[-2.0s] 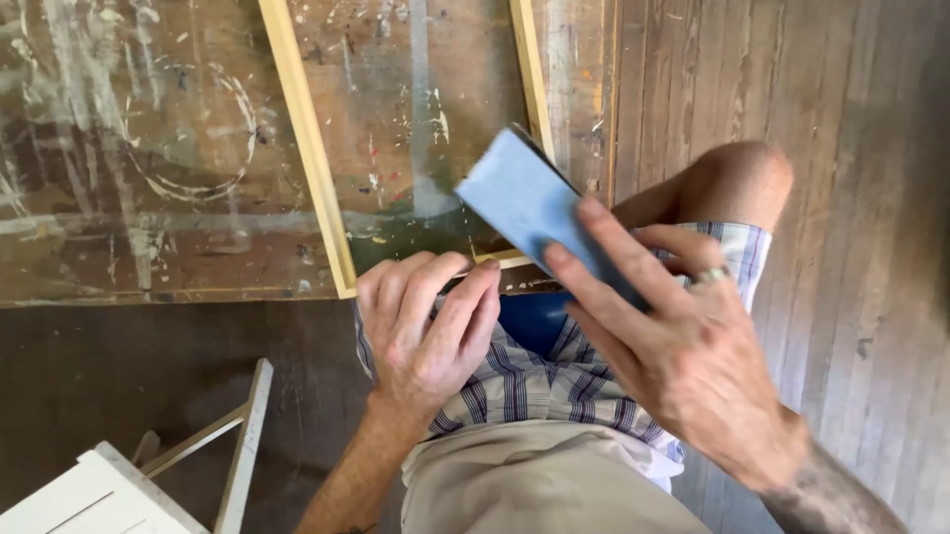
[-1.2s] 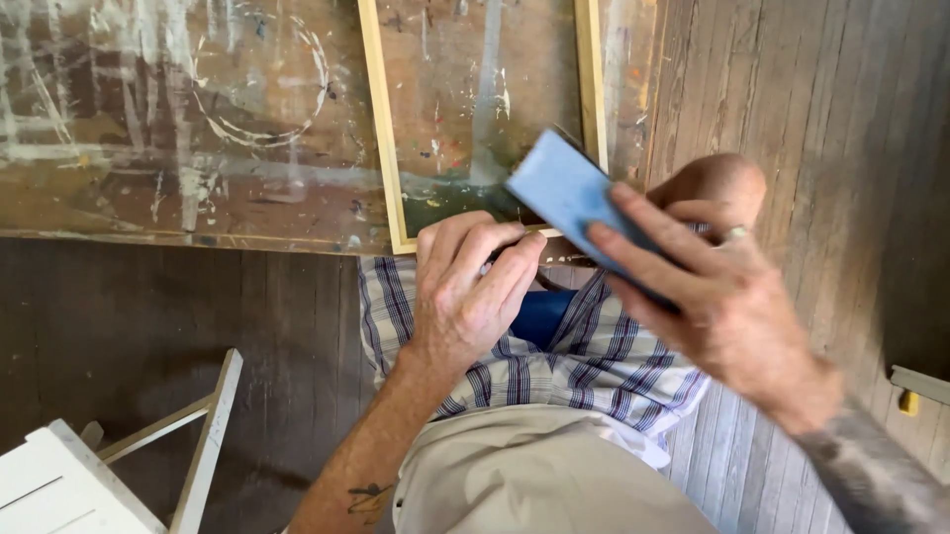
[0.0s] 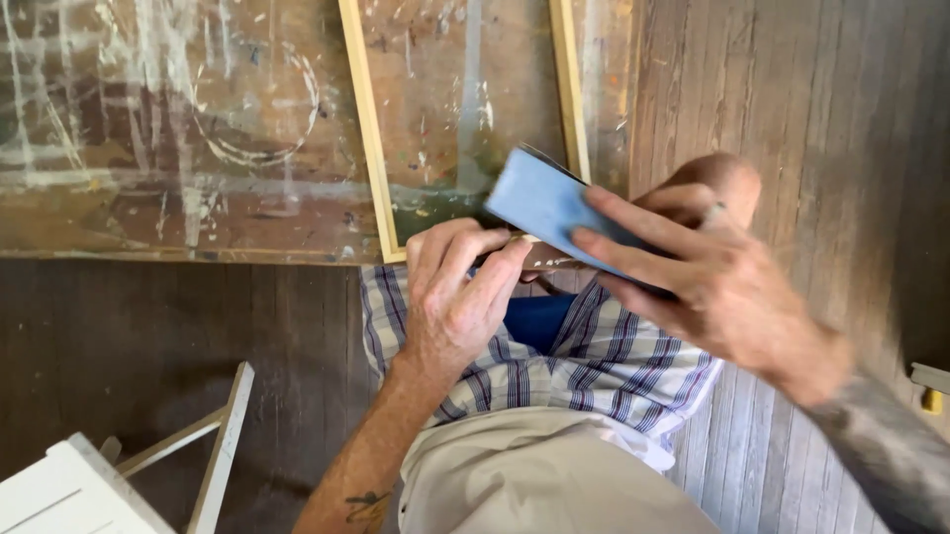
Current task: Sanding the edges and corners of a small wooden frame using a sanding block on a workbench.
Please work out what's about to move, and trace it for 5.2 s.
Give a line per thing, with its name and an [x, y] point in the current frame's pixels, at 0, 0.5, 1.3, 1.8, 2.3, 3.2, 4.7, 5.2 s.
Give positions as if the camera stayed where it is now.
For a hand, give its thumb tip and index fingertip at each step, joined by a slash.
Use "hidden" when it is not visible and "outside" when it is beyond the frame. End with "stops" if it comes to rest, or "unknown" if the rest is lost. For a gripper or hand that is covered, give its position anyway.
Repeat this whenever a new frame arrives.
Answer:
blue sanding block: [579, 223] [596, 178] [614, 211] [581, 224] [612, 183] [790, 308] [592, 181] [568, 218]
light wooden rectangular frame: [466, 82] [470, 85] [468, 86] [466, 86] [474, 89] [483, 88] [439, 122] [436, 121]
left hand: [520, 241]/[525, 242] [527, 242]/[504, 256] [523, 242]/[498, 255] [524, 252]/[488, 276] [520, 245]/[480, 255] [573, 228]/[566, 199] [538, 280]/[495, 220] [505, 267]/[494, 225]
right hand: [611, 292]/[586, 233] [622, 243]/[607, 192] [654, 274]/[632, 223] [627, 279]/[592, 239] [649, 249]/[629, 198] [793, 360]/[805, 308] [600, 252]/[598, 188] [591, 283]/[575, 229]

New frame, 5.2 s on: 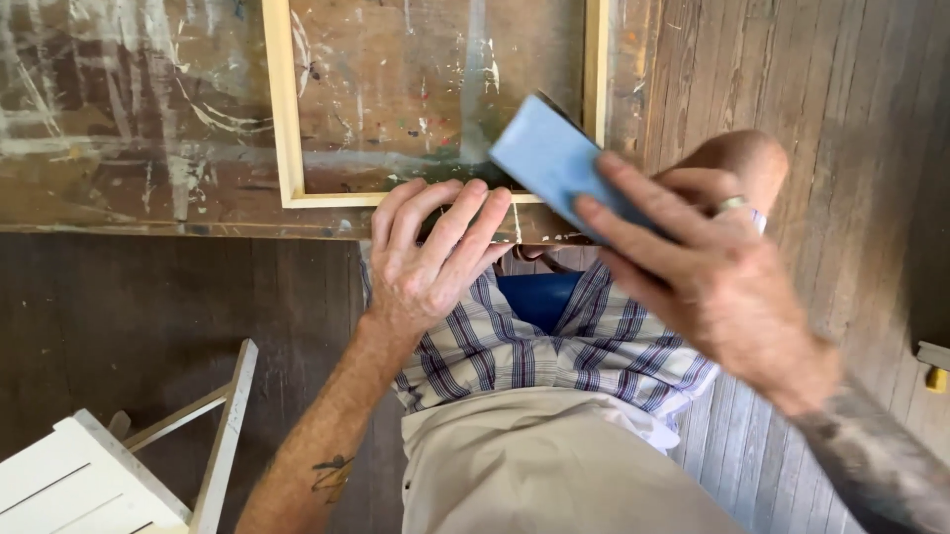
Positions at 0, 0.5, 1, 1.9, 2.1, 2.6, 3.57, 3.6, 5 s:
blue sanding block: [582, 187] [591, 135] [624, 176] [580, 198] [597, 133] [604, 196] [586, 197] [605, 197] [628, 164]
left hand: [514, 240]/[503, 194] [487, 197]/[505, 191] [483, 194]/[487, 202] [484, 198]/[484, 198] [484, 199]/[486, 204] [481, 197]/[485, 198] [480, 198]/[481, 201] [479, 196]/[482, 201] [476, 196]/[472, 212]
right hand: [604, 257]/[589, 198] [592, 211]/[597, 142] [639, 244]/[639, 182] [599, 261]/[586, 212] [597, 207]/[602, 147] [632, 265]/[622, 212] [615, 263]/[607, 209] [633, 269]/[624, 218] [649, 234]/[648, 165]

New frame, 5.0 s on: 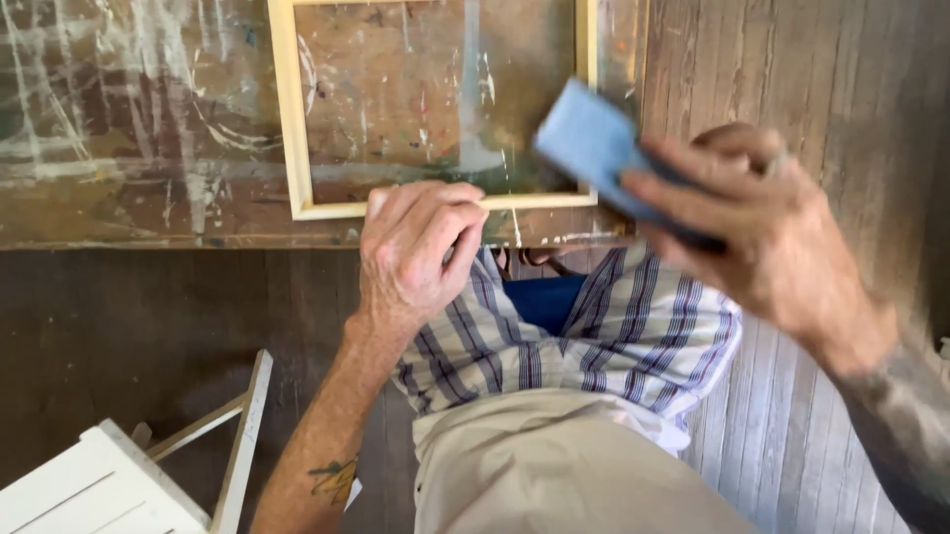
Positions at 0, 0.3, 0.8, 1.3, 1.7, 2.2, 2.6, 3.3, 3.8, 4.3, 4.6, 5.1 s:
blue sanding block: [623, 166] [625, 176] [578, 200] [813, 296] [780, 282] [793, 273] [800, 242] [622, 169] [582, 186] [630, 147] [636, 158] [569, 195]
light wooden rectangular frame: [439, 101] [439, 102] [438, 93] [448, 96] [449, 92] [443, 88] [484, 40] [480, 59] stops
left hand: [478, 202]/[474, 217] [479, 202]/[475, 216] [481, 205]/[475, 215] [562, 216]/[584, 202] [569, 215]/[582, 199] [621, 144]/[552, 71] [518, 227]/[531, 195] [515, 206]/[518, 214] [518, 213]/[518, 217] stops
right hand: [646, 233]/[642, 166] [650, 249]/[646, 187] [600, 269]/[589, 209] [814, 332]/[837, 283] [776, 317]/[798, 271] [789, 307]/[818, 260] [831, 271]/[841, 210] [647, 238]/[643, 186] [603, 253]/[598, 205] [638, 219]/[637, 162] [647, 231]/[648, 172] [588, 264]/[579, 213]

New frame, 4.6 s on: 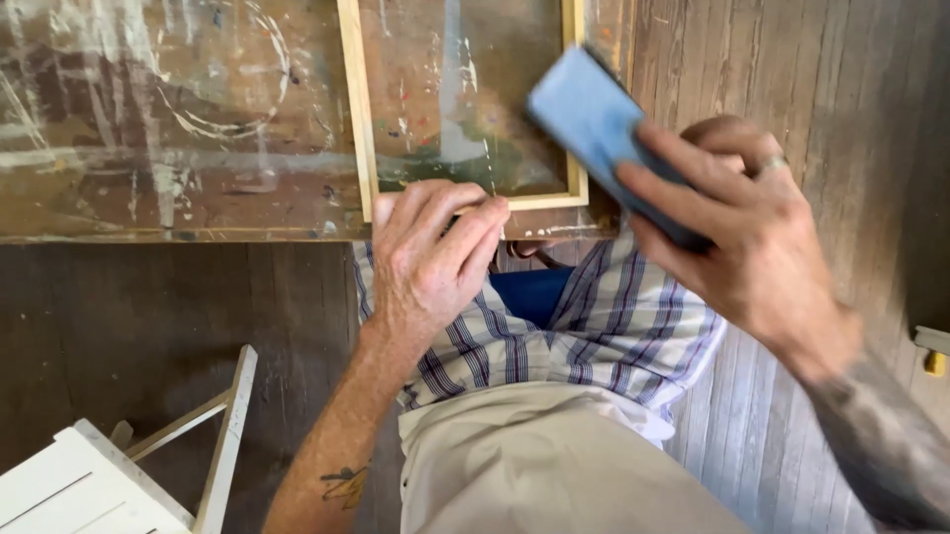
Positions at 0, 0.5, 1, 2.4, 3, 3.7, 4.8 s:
blue sanding block: [619, 148] [551, 186] [618, 142] [587, 126] [621, 159] [615, 141] [572, 139]
left hand: [504, 201]/[500, 209] [503, 206]/[498, 209] [503, 203]/[498, 209] [501, 206]/[498, 211] [502, 207]/[496, 211] [499, 209]/[473, 207] [500, 213]/[471, 231]
right hand: [630, 222]/[631, 162] [571, 257]/[561, 204] [626, 218]/[630, 162] [596, 215]/[598, 150] [634, 237]/[634, 179] [629, 218]/[626, 166] [581, 226]/[581, 161]

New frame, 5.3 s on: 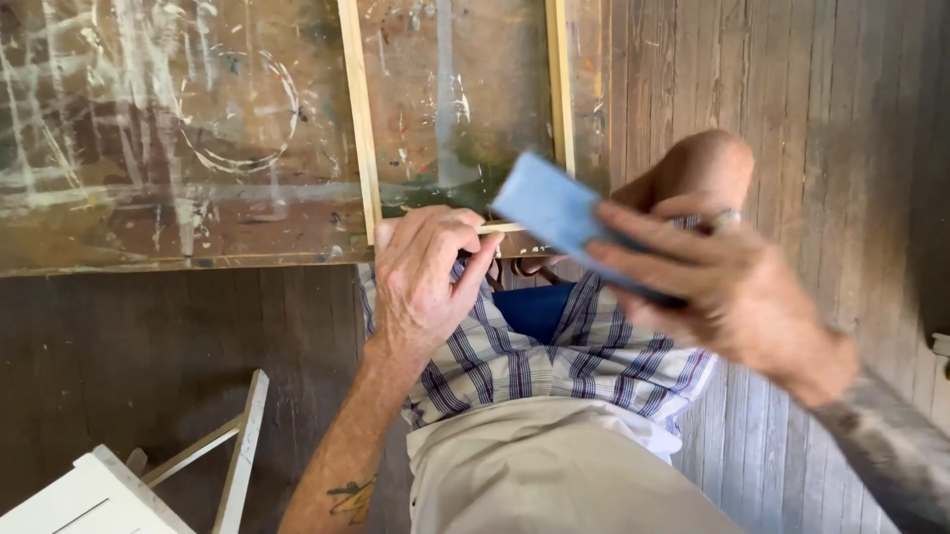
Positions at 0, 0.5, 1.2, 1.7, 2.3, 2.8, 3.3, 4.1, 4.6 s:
blue sanding block: [585, 228] [586, 161] [571, 184] [773, 284] [762, 293] [798, 296] [746, 281] [586, 214] [565, 185]
light wooden rectangular frame: [459, 74] [461, 79] [464, 78] [465, 91] [470, 74] [464, 102] [439, 130] stops
left hand: [497, 229]/[471, 249] [499, 228]/[473, 247] [499, 229]/[474, 246] [542, 231]/[560, 217] [536, 237]/[537, 237] [509, 204]/[519, 167] [540, 229]/[587, 196] [519, 226]/[511, 221] [518, 224]/[510, 226]
right hand: [616, 302]/[603, 262] [600, 240]/[596, 183] [592, 262]/[592, 206] [770, 320]/[788, 274] [754, 327]/[779, 282] [798, 329]/[825, 278] [776, 306]/[777, 260] [618, 285]/[605, 249] [588, 270]/[584, 212]

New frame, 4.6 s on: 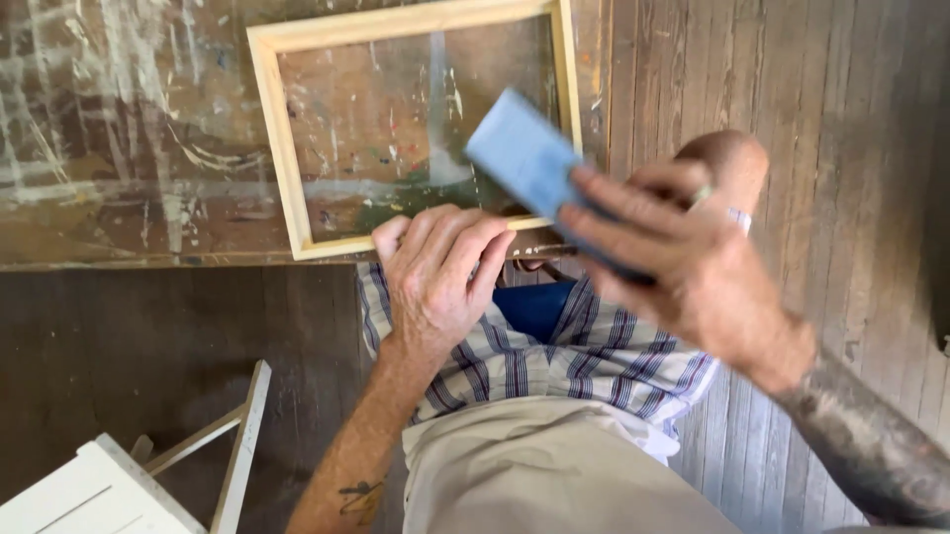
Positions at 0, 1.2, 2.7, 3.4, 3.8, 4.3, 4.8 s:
blue sanding block: [558, 184] [587, 153] [610, 192] [593, 152] [568, 183] [619, 181] [551, 206]
right hand: [581, 272]/[577, 212] [612, 243]/[602, 184] [643, 261]/[629, 218] [611, 238]/[605, 184] [592, 270]/[583, 217] [653, 255]/[642, 202] [588, 271]/[567, 230]

